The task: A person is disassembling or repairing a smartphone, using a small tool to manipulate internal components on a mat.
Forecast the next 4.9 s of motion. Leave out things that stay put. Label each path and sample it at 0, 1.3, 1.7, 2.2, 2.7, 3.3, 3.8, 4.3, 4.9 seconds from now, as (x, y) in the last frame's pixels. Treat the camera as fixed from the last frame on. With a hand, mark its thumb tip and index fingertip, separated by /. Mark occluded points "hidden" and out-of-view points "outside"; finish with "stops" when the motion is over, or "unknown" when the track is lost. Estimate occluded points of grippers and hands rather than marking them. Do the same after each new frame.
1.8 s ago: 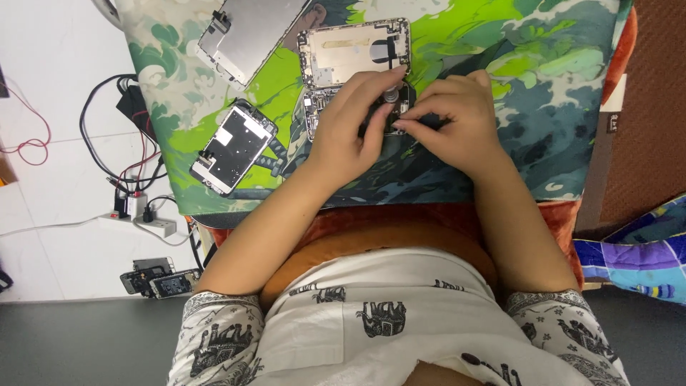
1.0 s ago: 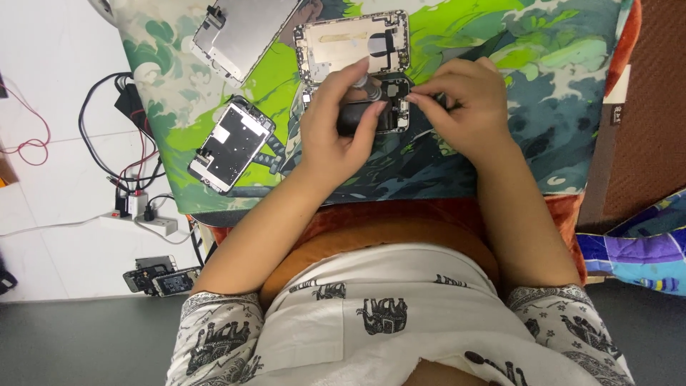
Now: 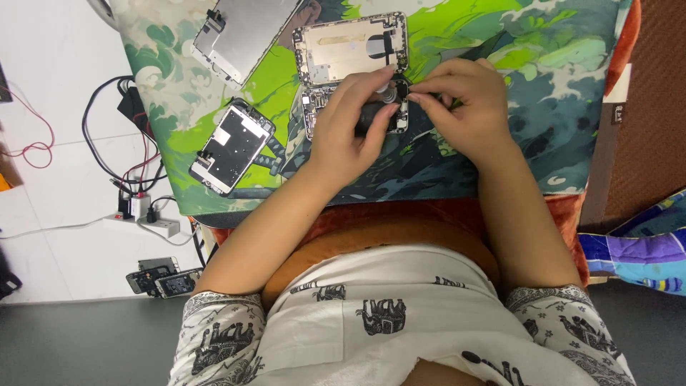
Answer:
small gray precision screwdriver: (385, 92) (389, 102) (383, 86) (388, 91) (396, 100) (395, 104) (393, 94) (389, 96) (384, 99)
left hand: (395, 106)/(388, 70) (396, 129)/(419, 103) (391, 107)/(384, 61) (392, 108)/(387, 65) (399, 112)/(400, 79) (392, 136)/(425, 103) (395, 110)/(394, 72) (385, 126)/(419, 102) (398, 109)/(385, 71)

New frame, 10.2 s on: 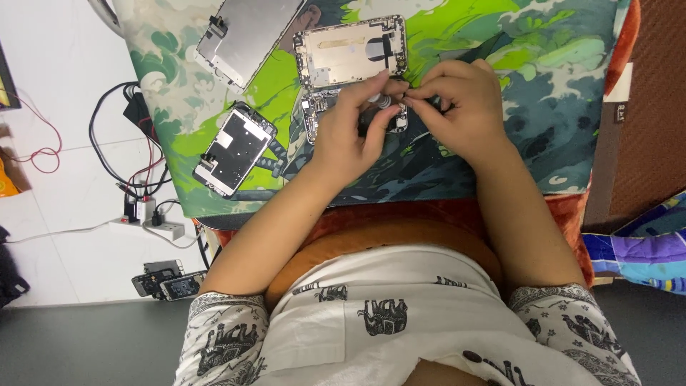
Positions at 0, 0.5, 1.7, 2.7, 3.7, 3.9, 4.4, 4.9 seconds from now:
small gray precision screwdriver: (384, 101) (370, 96) (375, 87) (382, 83) hidden hidden (380, 79) (371, 77)
left hand: (396, 108)/(381, 74) (386, 104)/(367, 73) (386, 100)/(374, 62) (389, 95)/(375, 60) (388, 124)/(412, 91) (398, 119)/(407, 85) (384, 97)/(370, 56) (382, 97)/(358, 57)
right hand: (410, 102)/(416, 101) (407, 107)/(412, 101) (416, 94)/(422, 87) (406, 95)/(414, 93) (415, 98)/(422, 99) (413, 98)/(418, 99) stops

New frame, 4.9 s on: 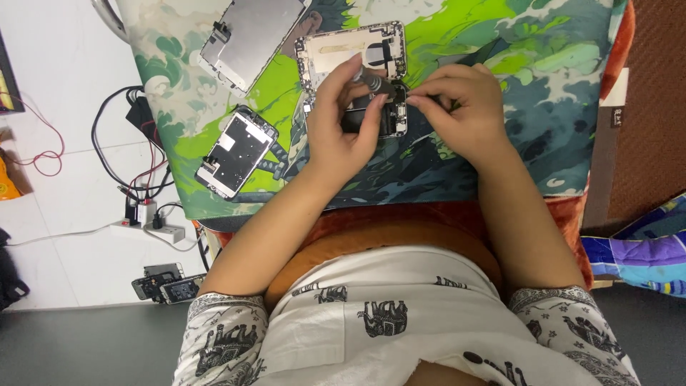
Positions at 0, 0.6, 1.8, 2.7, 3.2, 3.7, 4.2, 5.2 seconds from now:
small gray precision screwdriver: (371, 80) (391, 97) (395, 107) (389, 97) (385, 92) (385, 87) (375, 87) (364, 91)
left hand: (382, 100)/(359, 60) (393, 114)/(387, 75) (396, 119)/(397, 95) (410, 126)/(419, 95) (394, 110)/(378, 67) (396, 108)/(376, 64) (391, 106)/(364, 66) (375, 101)/(350, 65)
right hand: (413, 103)/(414, 99) (409, 107)/(418, 104) (409, 107)/(416, 107) (416, 104)/(422, 104) (407, 107)/(415, 106) (403, 118)/(411, 111) (408, 112)/(411, 108) (418, 93)/(414, 95)

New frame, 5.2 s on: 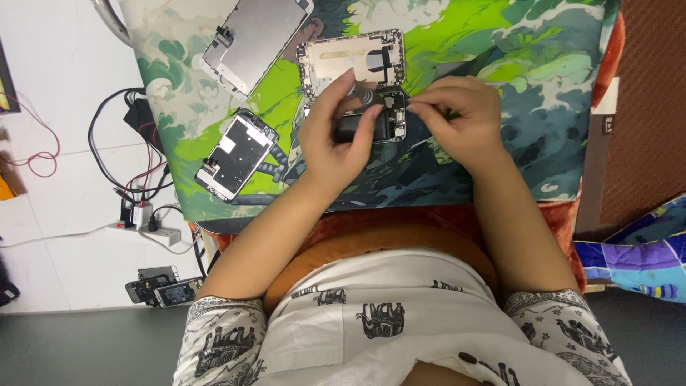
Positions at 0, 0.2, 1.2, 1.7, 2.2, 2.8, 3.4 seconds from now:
small gray precision screwdriver: (364, 95) (375, 98) (367, 97) (383, 108) (389, 110) hidden hidden
left hand: (376, 105)/(351, 70) (385, 113)/(364, 78) (375, 109)/(357, 75) (388, 121)/(379, 86) (394, 126)/(390, 90) (384, 139)/(407, 122) (397, 144)/(411, 118)
right hand: (417, 98)/(413, 100) (405, 115)/(414, 111) (433, 88)/(428, 113) (412, 113)/(421, 109) (408, 113)/(417, 113) (413, 114)/(424, 116) (411, 116)/(417, 115)

